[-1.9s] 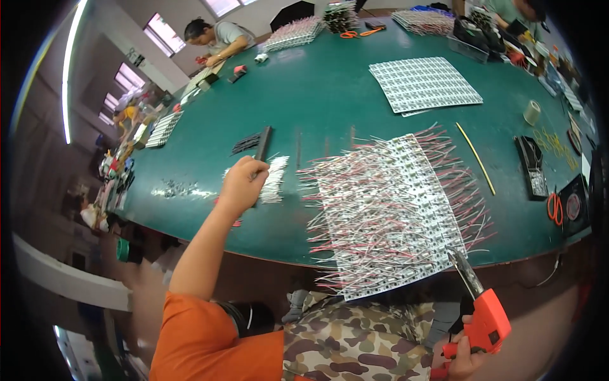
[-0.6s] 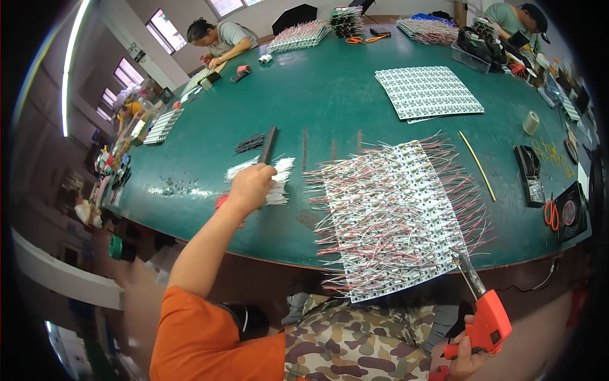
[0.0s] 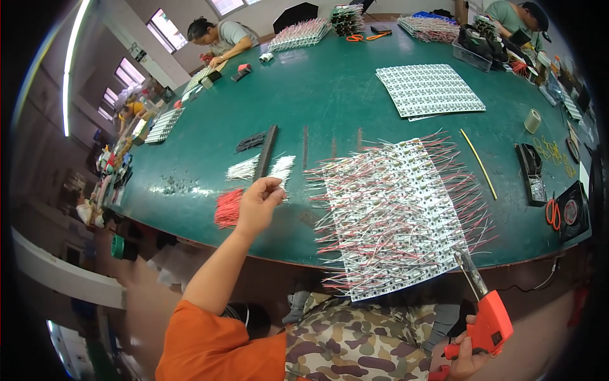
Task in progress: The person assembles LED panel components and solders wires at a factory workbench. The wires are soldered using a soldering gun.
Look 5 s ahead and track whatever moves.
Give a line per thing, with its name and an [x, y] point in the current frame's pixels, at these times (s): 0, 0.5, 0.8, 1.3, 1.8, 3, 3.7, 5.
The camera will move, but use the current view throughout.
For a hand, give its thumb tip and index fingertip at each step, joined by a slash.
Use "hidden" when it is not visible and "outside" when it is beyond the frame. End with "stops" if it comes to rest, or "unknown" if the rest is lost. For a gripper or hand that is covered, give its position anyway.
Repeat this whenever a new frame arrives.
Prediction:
orange soldering gun: [489, 318] [484, 324] [487, 330] [478, 335] [463, 338] [457, 339] [456, 337] [546, 197]
short white wire: [282, 190] [287, 201] [351, 210] [432, 263] [437, 264] [435, 263] [434, 263] hidden
left hand: [282, 191]/[280, 182] [288, 204]/[286, 196] [343, 217]/[351, 214] [417, 268]/[428, 265] [422, 272]/[425, 267] [421, 270]/[422, 264] [422, 269]/[421, 265] [353, 227]/[357, 224]
right hand: [464, 337]/[483, 316] [459, 344]/[475, 321] [462, 349]/[478, 328] [453, 354]/[467, 334] [441, 353]/[443, 351] [434, 354]/[458, 333] [433, 353]/[460, 330] [554, 195]/[545, 188]

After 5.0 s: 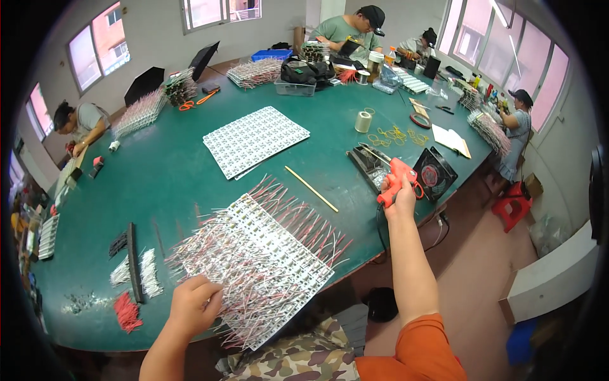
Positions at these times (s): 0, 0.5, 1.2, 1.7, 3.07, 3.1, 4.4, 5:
thin wooden stick: [312, 189] [312, 189] [342, 247] [366, 294] [343, 280] [342, 279] [306, 244] [293, 240]
left hand: [221, 294]/[222, 290] [203, 294]/[202, 291] [193, 286]/[192, 283] [256, 296]/[254, 274] [254, 298]/[251, 274] [255, 298]/[251, 274] [262, 303]/[257, 279] [263, 302]/[257, 278]
right hand: [406, 172]/[395, 170] [372, 197]/[384, 182] [370, 236]/[372, 235] [388, 323]/[386, 316] [373, 308]/[368, 302] [372, 307]/[367, 301] [340, 272]/[339, 265] [328, 268]/[340, 264]

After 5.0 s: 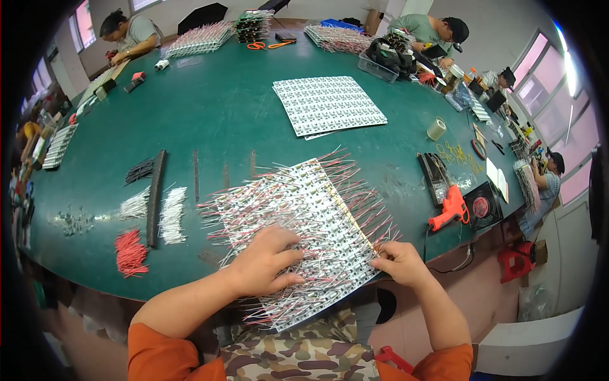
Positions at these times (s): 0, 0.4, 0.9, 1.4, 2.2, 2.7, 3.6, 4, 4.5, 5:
thin wooden stick: [356, 225] [323, 239] [401, 229] [321, 267] [360, 219] [354, 210] [352, 208] [344, 194] [349, 199] [351, 190]
left hand: [302, 281]/[304, 254] [294, 266]/[290, 255] [254, 220]/[255, 222] [270, 228]/[263, 229] [272, 230]/[266, 232] [273, 232]/[268, 233] stops
right hand: [372, 262]/[383, 261] [355, 277]/[353, 264] [404, 277]/[411, 260] [354, 305]/[351, 292] [384, 257]/[381, 242] [377, 243]/[374, 234] [374, 241]/[371, 232] [366, 226]/[362, 219] [371, 233]/[369, 225] [379, 216]/[374, 211]

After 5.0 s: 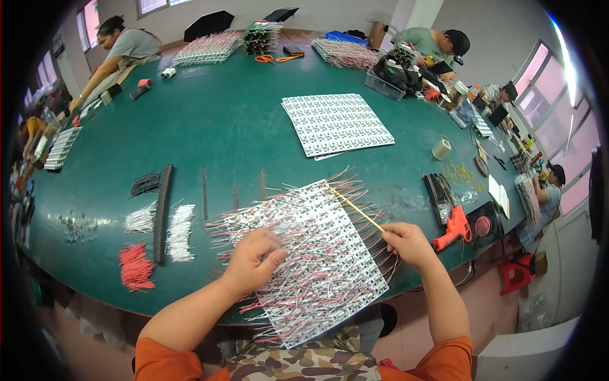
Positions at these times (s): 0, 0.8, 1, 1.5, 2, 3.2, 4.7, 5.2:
thin wooden stick: [357, 210] [346, 206] [338, 203] [313, 212] [270, 261] [402, 205] stops
right hand: [385, 235]/[379, 230] [368, 239]/[363, 232] [360, 238]/[357, 227] [341, 249]/[338, 237] [318, 295]/[306, 278] [252, 303]/[270, 257] [368, 331]/[366, 322] [447, 227]/[462, 232]

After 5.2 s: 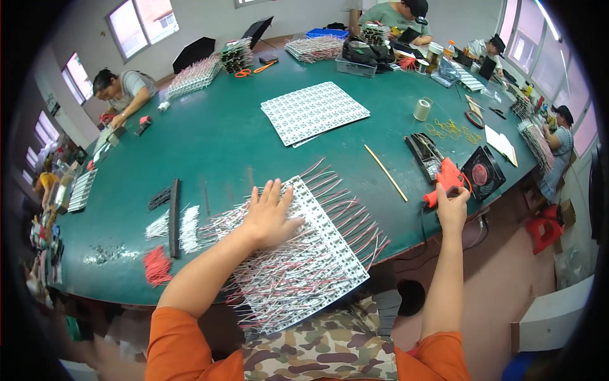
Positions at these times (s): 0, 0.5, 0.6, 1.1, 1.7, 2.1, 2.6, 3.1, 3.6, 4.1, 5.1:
orange soldering gun: [448, 177] [463, 166] [462, 161] [448, 212] [419, 210] [417, 209] [419, 209] [418, 209] [415, 211] [416, 212] [419, 214]
left hand: [302, 219]/[288, 186] [288, 222]/[271, 190] [284, 225]/[267, 193] [260, 240]/[249, 206] [190, 239]/[190, 236] [191, 244]/[189, 240] [188, 226]/[185, 223] [189, 227]/[186, 225] [186, 226]/[185, 226] [183, 219]/[182, 219] [180, 210]/[181, 212]
right hand: [440, 185]/[461, 187] [455, 172]/[467, 173] [455, 172]/[464, 167] [436, 243]/[437, 219] [413, 240]/[409, 220] [411, 241]/[407, 222] [413, 241]/[409, 221] [411, 241]/[408, 220] [408, 243]/[406, 221] [409, 244]/[407, 222] [412, 245]/[408, 226]

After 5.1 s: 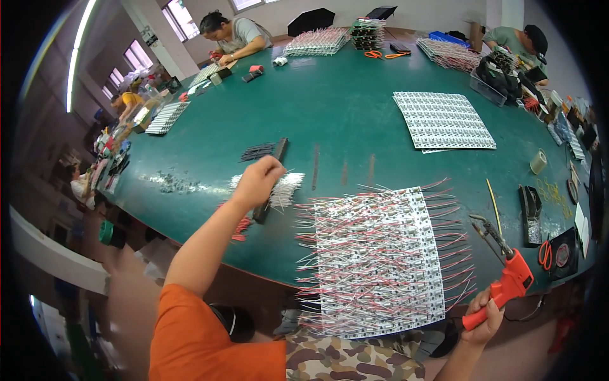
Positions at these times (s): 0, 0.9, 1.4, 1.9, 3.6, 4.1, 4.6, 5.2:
orange soldering gun: [514, 277] [515, 277] [514, 278] [505, 261] [532, 239] [526, 241] [526, 243] [515, 247]
small bunch of white wires: [285, 174] [281, 173] [291, 185] [405, 246] [439, 185] [437, 181] [382, 172] [417, 188]
left hand: [281, 173]/[281, 175] [280, 170]/[280, 170] [291, 167]/[292, 171] [407, 244]/[409, 251] [436, 188]/[434, 185] [428, 188]/[428, 182] [385, 177]/[381, 176] [415, 191]/[413, 188]
right hand: [491, 302]/[495, 281] [492, 300]/[497, 280] [491, 303]/[496, 281] [471, 284]/[483, 252] [504, 258]/[511, 245] [498, 262]/[509, 240] [498, 263]/[508, 242] [489, 269]/[495, 250]

